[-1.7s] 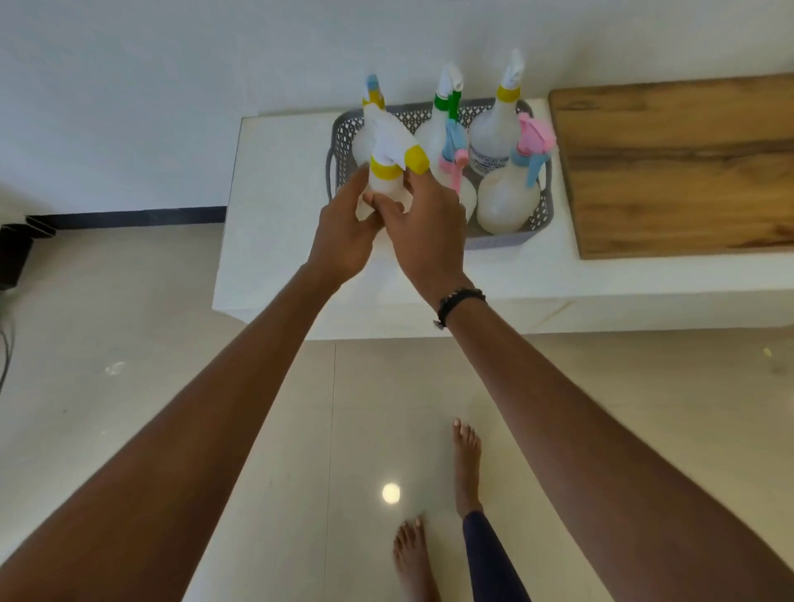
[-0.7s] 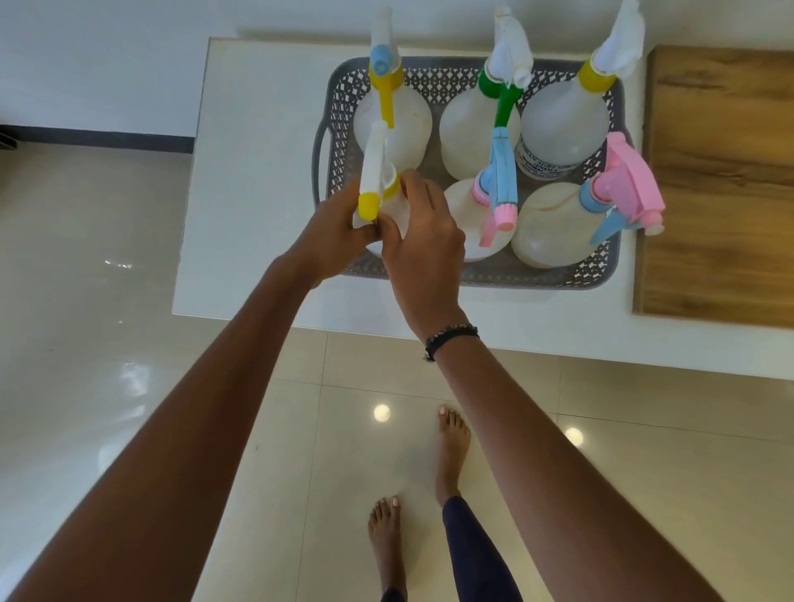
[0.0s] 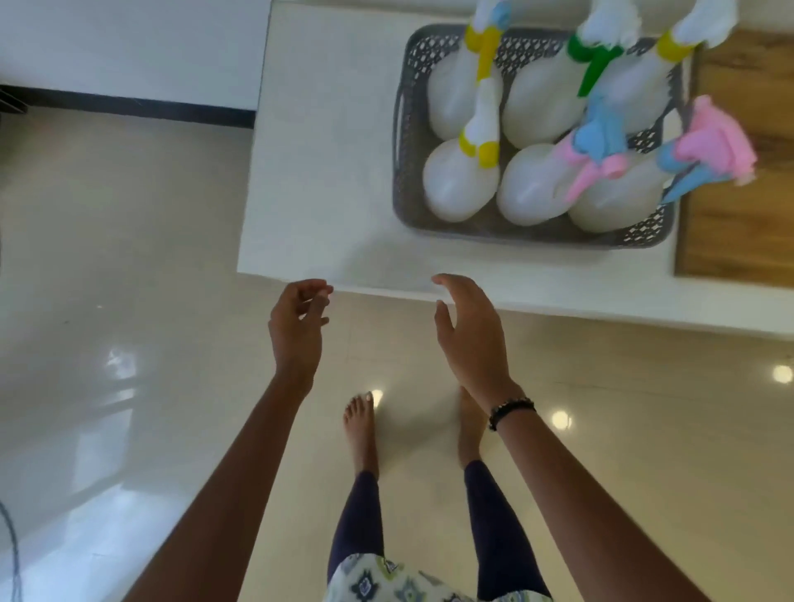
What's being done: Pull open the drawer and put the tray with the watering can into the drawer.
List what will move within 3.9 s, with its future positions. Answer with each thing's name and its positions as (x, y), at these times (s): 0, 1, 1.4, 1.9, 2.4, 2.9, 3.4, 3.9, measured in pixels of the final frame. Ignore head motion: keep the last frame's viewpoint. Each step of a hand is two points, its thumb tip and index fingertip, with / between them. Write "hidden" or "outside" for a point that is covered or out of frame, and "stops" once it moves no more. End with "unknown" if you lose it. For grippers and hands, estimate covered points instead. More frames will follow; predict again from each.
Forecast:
white drawer: (438, 318) (438, 318) (438, 318) (424, 327) (428, 331) (430, 360) (427, 380) (424, 384)
left hand: (323, 296)/(325, 287) (227, 296)/(236, 270) (219, 289)/(234, 275) (264, 328)/(275, 318) (386, 380)/(389, 372) (383, 445)/(386, 435) (374, 492)/(380, 481) (373, 497)/(377, 487)
right hand: (446, 304)/(436, 277) (354, 322)/(342, 275) (355, 323)/(343, 276) (351, 335)/(362, 304) (423, 380)/(419, 381) (421, 449)/(417, 443) (415, 500)/(412, 490) (412, 509)/(410, 495)

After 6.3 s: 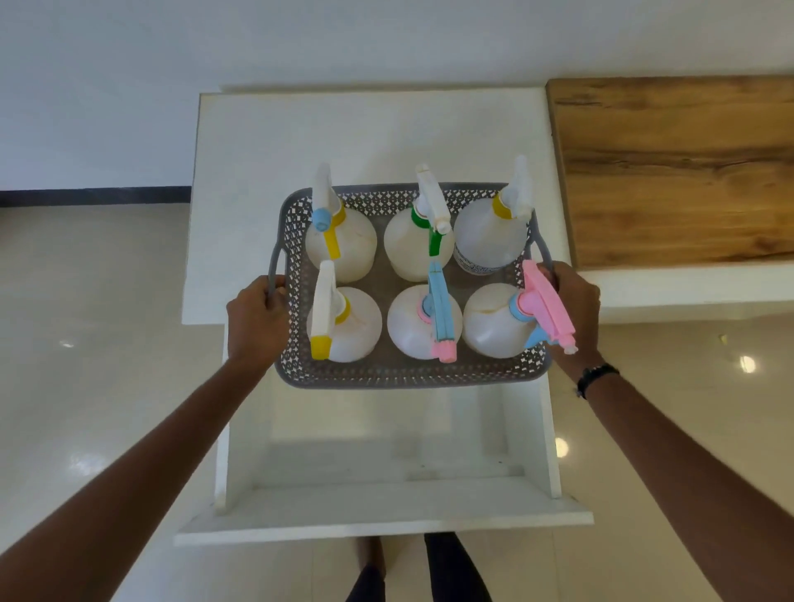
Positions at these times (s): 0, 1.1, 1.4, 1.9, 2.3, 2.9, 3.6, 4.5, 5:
white spray bottle with yellow nozzle and collar: (341, 323) (343, 440) (347, 426) (350, 410) stops
gray perforated plastic tray: (413, 287) (395, 406) (391, 396) (391, 377) (390, 375) (388, 399) stops
white drawer: (387, 441) (387, 441) (387, 441) (387, 441) (387, 441) (387, 441) (384, 434) (387, 396) (378, 369)
left hand: (273, 289)/(288, 281) (292, 414)/(300, 403) (303, 406)/(309, 395) (307, 391)/(312, 381) (309, 389)/(313, 379) (313, 447)/(315, 432) (360, 566)/(348, 523) (367, 482)/(354, 437) (350, 402)/(344, 357)
right hand: (546, 282)/(545, 303) (500, 403)/(493, 415) (483, 391)/(478, 400) (476, 377)/(472, 381) (473, 374)/(470, 379) (487, 443)/(484, 428) (422, 570)/(429, 520) (407, 488)/(427, 433) (418, 397)/(430, 353)

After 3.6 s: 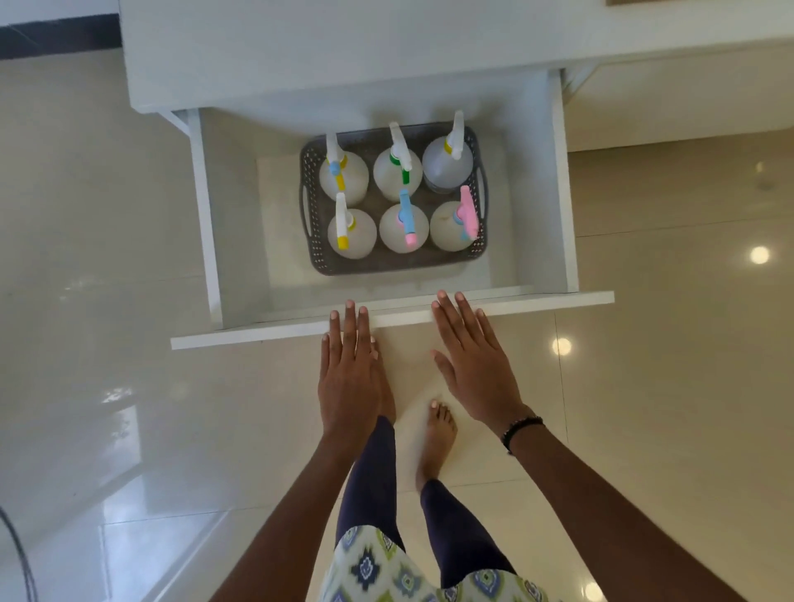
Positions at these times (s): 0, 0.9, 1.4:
white drawer: (387, 217) (388, 174) (375, 142)
left hand: (371, 349)/(356, 313) (373, 274)/(354, 221) (346, 190)/(333, 121)
right hand: (436, 347)/(442, 303) (416, 273)/(435, 214) (424, 175)/(435, 111)

